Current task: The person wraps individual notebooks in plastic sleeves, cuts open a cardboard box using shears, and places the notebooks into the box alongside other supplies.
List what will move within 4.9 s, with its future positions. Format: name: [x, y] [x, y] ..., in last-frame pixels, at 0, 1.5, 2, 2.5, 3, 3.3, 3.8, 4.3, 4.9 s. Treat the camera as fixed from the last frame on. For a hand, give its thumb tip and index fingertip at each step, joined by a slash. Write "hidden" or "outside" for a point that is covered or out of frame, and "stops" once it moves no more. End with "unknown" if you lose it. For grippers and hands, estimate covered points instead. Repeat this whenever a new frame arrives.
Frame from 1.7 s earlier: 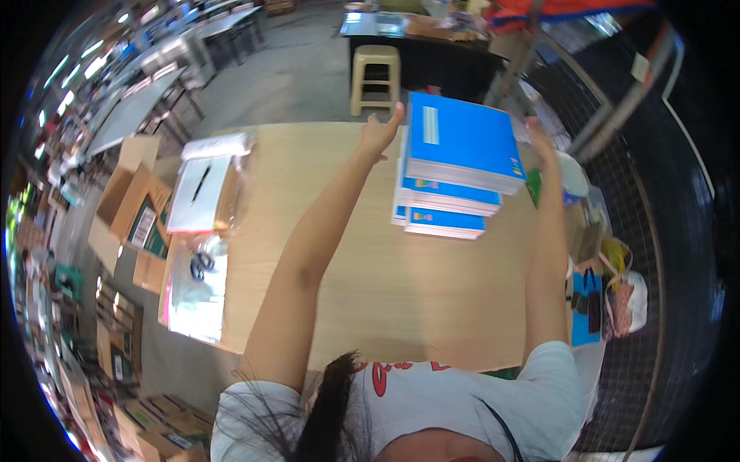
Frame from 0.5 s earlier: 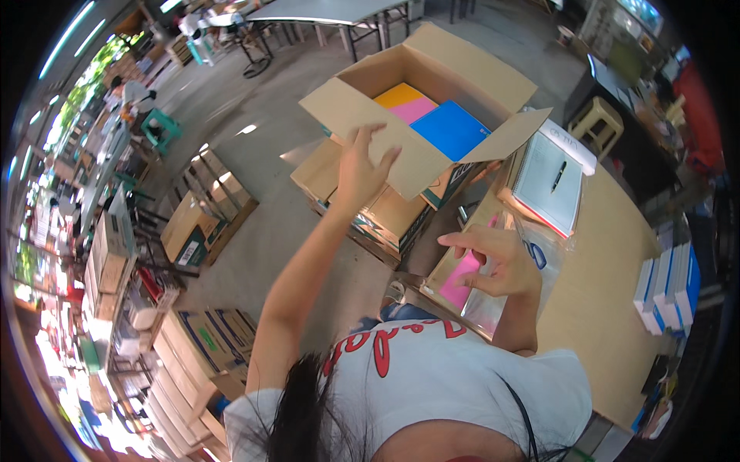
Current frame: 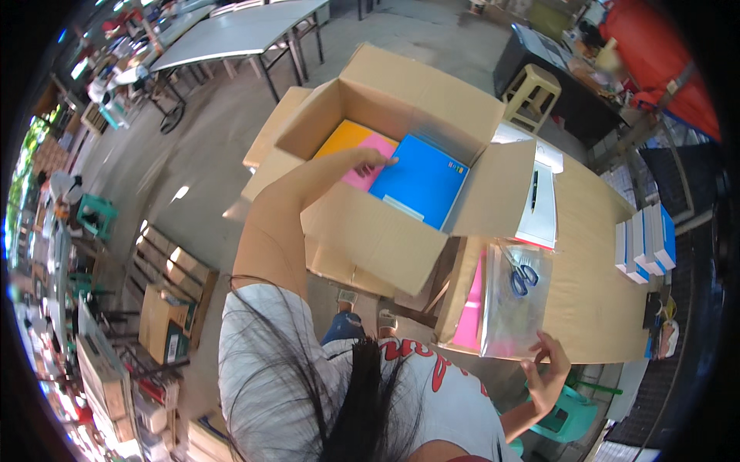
bundle of blue notebooks: [420, 179] [425, 196] [457, 135] [552, 359] [641, 333] [684, 279] [676, 228] [670, 238] [670, 238]
left hand: [400, 162]/[389, 166] [414, 184]/[411, 190] [417, 118]/[424, 117] [564, 365]/[552, 349] [653, 321]/[644, 320] [687, 268]/[682, 264] [679, 219]/[671, 214] [664, 242]/[664, 220] [499, 393]/[485, 411]
right hand: [518, 363]/[537, 335] [441, 316]/[471, 289] [538, 280]/[518, 247] [598, 406]/[572, 380] [654, 358]/[650, 347] [696, 296]/[691, 288] [688, 238]/[687, 227] [692, 256]/[694, 253] [632, 315]/[637, 300]

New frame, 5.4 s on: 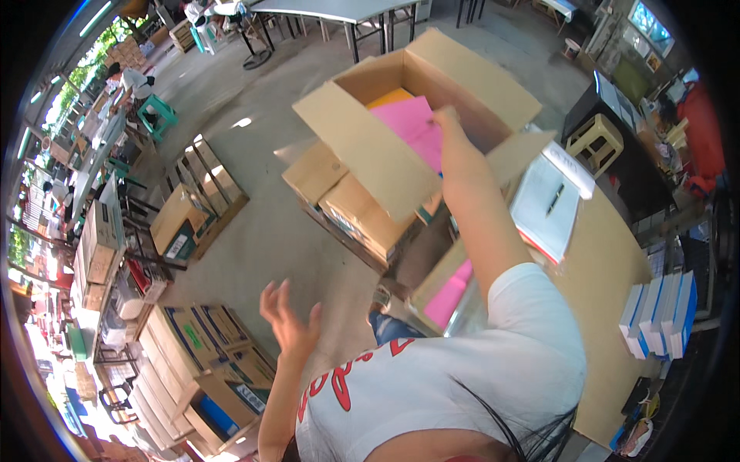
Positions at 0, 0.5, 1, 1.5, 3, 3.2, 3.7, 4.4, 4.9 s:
pink sheet of paper: [414, 127] [419, 124] [601, 349] [515, 394] [449, 281] stops
clear plastic sleeves: [468, 310] [468, 310] [492, 300] [502, 300] [484, 305] stops
orange-topped bundle of notebooks: [390, 98] [390, 98] [390, 98] [390, 98] [382, 124] [391, 145] [394, 151] [394, 150] [391, 144]
open cardboard box: [416, 125] [416, 125] [416, 125] [416, 125] [416, 125] [402, 130] [399, 131] stops
left hand: [314, 314]/[281, 289] [296, 266]/[301, 242] [463, 304]/[458, 301] [477, 285]/[474, 286] [358, 79]/[358, 61] [353, 81]/[352, 82] stops
right hand: [421, 121]/[431, 117] [435, 105]/[436, 97] [584, 387]/[596, 384] [508, 418]/[515, 409] [384, 115]/[378, 98] [366, 126]/[359, 112] [378, 133]/[367, 128] [378, 131]/[368, 128] [377, 126]/[365, 123]

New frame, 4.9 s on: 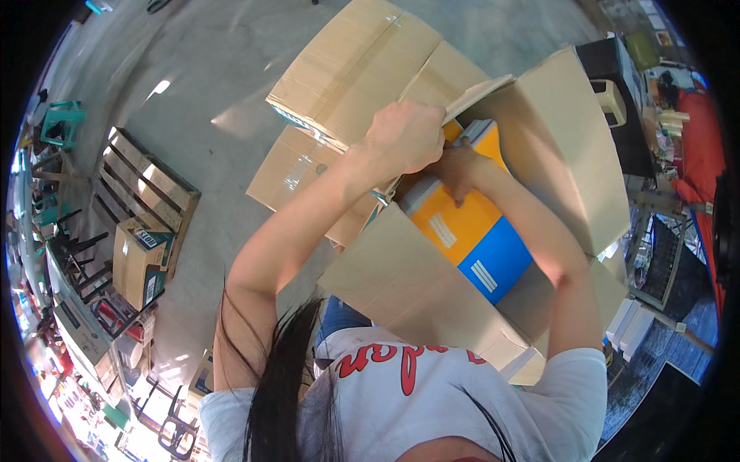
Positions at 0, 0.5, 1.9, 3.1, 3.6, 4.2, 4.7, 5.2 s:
orange-topped bundle of notebooks: [454, 196] [475, 199] [541, 201] [507, 428] [543, 383] [533, 389] [529, 384] [559, 367]
single blue notebook: hidden hidden hidden [519, 423] [579, 375] [546, 382] [541, 380] [571, 365]
open cardboard box: [480, 214] [506, 227] stops
left hand: [435, 132]/[433, 127] [492, 113]/[459, 132] [588, 262]/[590, 198] [519, 437]/[520, 425] [582, 387]/[583, 379] [556, 372]/[566, 366] [534, 390]/[528, 382] [556, 379]/[566, 366]
right hand: [456, 205]/[425, 172] [478, 215]/[458, 188] [567, 320]/[575, 286] [490, 437]/[495, 425] [535, 399]/[538, 391] [540, 395]/[538, 383] [546, 392]/[538, 383] [554, 380]/[562, 370]

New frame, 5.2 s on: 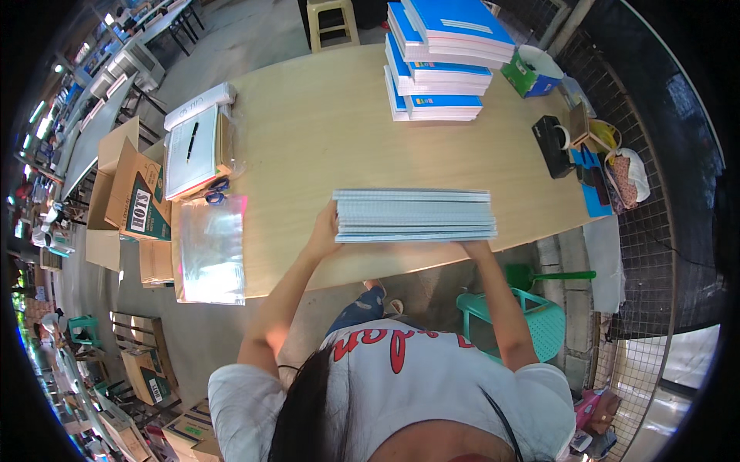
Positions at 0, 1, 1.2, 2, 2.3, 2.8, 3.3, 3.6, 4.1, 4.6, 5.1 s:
clear plastic sleeves: [212, 251] [212, 251] [212, 251] [212, 251] [212, 251] [196, 250] [141, 258] stops
orange-topped bundle of notebooks: [414, 217] outside [474, 4] outside stops
single blue notebook: [414, 192] outside outside outside stops
bundle of blue notebooks: [135, 209] [135, 209] [135, 209] [135, 209] [135, 209] [153, 204] [146, 205] [107, 212] [150, 209] [148, 208] [144, 206]
left hand: [360, 236]/[350, 202] outside outside [96, 212]/[103, 191] [102, 204]/[103, 208] [146, 211]/[149, 208] [141, 211]/[146, 203] [102, 199]/[99, 186] [98, 215]/[99, 204] [99, 215]/[99, 206] [135, 188]/[149, 203]
right hand: [443, 241]/[450, 216] outside outside [212, 29]/[206, 8] [87, 246]/[78, 235] [198, 299]/[187, 289] [100, 267]/[97, 251] [108, 197]/[104, 191] [146, 218]/[146, 210] [146, 218]/[145, 209] [141, 216]/[138, 208]

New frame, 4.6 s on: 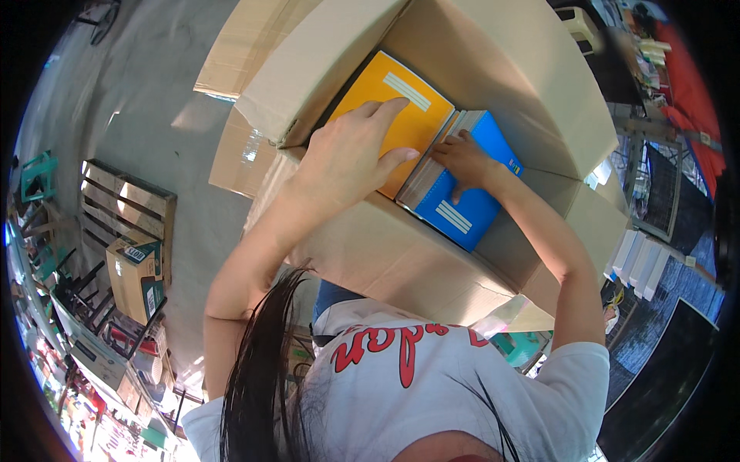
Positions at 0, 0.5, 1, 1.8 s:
bundle of blue notebooks: [465, 181] [473, 182] [458, 174] [564, 343]
left hand: [406, 148]/[400, 102] [458, 116]/[435, 141] [462, 162]/[444, 155] [563, 408]/[568, 349]
right hand: [458, 199]/[437, 157] [468, 204]/[448, 164] [577, 291]/[607, 261] [588, 349]/[565, 318]

